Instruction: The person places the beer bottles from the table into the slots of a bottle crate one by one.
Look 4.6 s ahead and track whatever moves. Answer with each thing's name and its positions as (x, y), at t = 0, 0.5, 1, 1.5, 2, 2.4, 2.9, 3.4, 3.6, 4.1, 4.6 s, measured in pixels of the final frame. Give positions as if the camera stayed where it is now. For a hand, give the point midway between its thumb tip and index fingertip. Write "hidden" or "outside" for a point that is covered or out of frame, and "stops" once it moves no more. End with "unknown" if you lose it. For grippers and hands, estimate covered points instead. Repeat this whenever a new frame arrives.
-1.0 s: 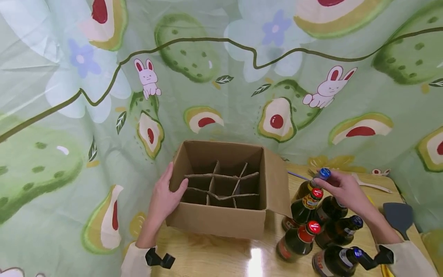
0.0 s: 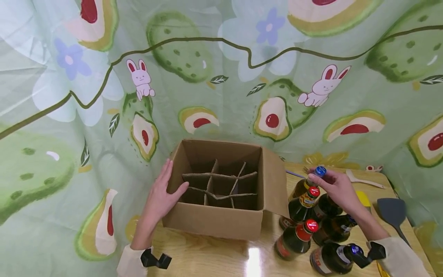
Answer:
clear beer bottle with blue cap and blue label: (305, 188) (305, 188) (306, 188) (323, 174) (329, 141) (298, 119) (228, 127) (202, 142) (196, 143) (195, 151) (196, 156)
right hand: (308, 173) (308, 174) (313, 173) (332, 151) (336, 105) (300, 73) (221, 86) (191, 111) (187, 117) (187, 131) (191, 139)

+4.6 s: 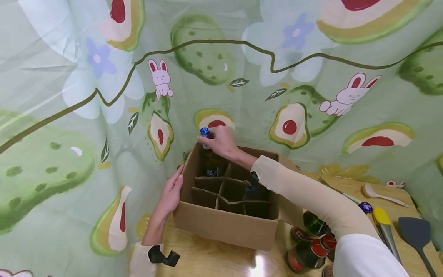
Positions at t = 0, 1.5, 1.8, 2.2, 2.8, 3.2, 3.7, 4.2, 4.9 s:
left hand: (186, 168) (187, 167) (188, 168) (192, 176) (185, 176) stops
right hand: (207, 141) (215, 153) (238, 143) (301, 155) (371, 190) (396, 207) (398, 219) (386, 236) (359, 254)

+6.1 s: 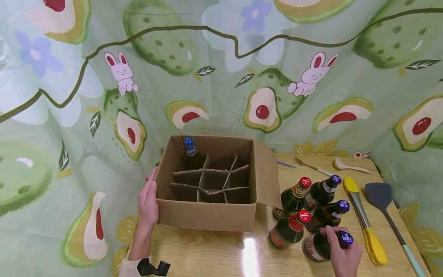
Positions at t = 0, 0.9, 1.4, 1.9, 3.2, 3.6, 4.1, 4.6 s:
dark 1998 beer bottle with blue cap: (323, 246) (323, 246) (369, 232) (350, 178) (236, 167) (236, 170) (237, 176) (238, 181)
right hand: (325, 225) (327, 222) (374, 200) (361, 144) (227, 156) (234, 163) (234, 170) (235, 176)

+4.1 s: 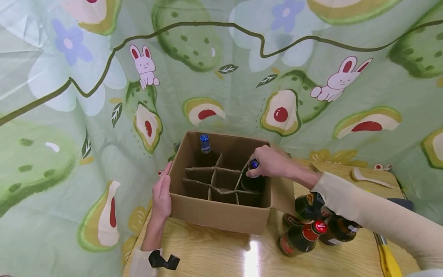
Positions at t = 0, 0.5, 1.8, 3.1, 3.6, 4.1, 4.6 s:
right hand: (249, 171) (249, 177) (299, 189) (300, 222) (296, 222) stops

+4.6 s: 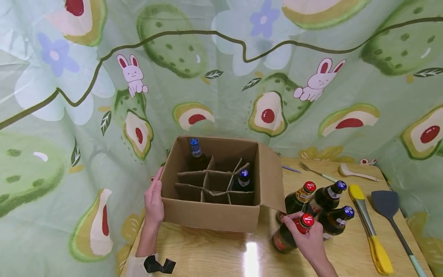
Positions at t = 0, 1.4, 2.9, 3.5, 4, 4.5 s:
green beer bottle with red cap and red neck label: (289, 235) (333, 191) (223, 147) (221, 158) stops
right hand: (284, 216) (351, 159) (215, 126) (212, 148) (214, 153) (233, 141)

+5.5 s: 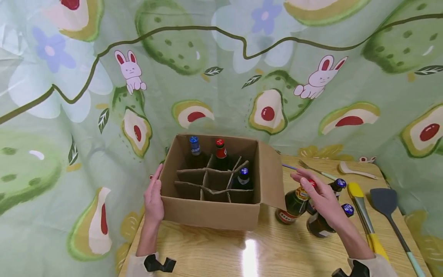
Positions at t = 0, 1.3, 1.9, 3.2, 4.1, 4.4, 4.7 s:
green beer bottle with red cap and yellow neck label: (294, 204) (295, 203) (296, 203) (286, 122) (212, 167) (212, 171) (212, 174)
right hand: (298, 174) (287, 192) (292, 198) (273, 120) (208, 165) (209, 171) (210, 175)

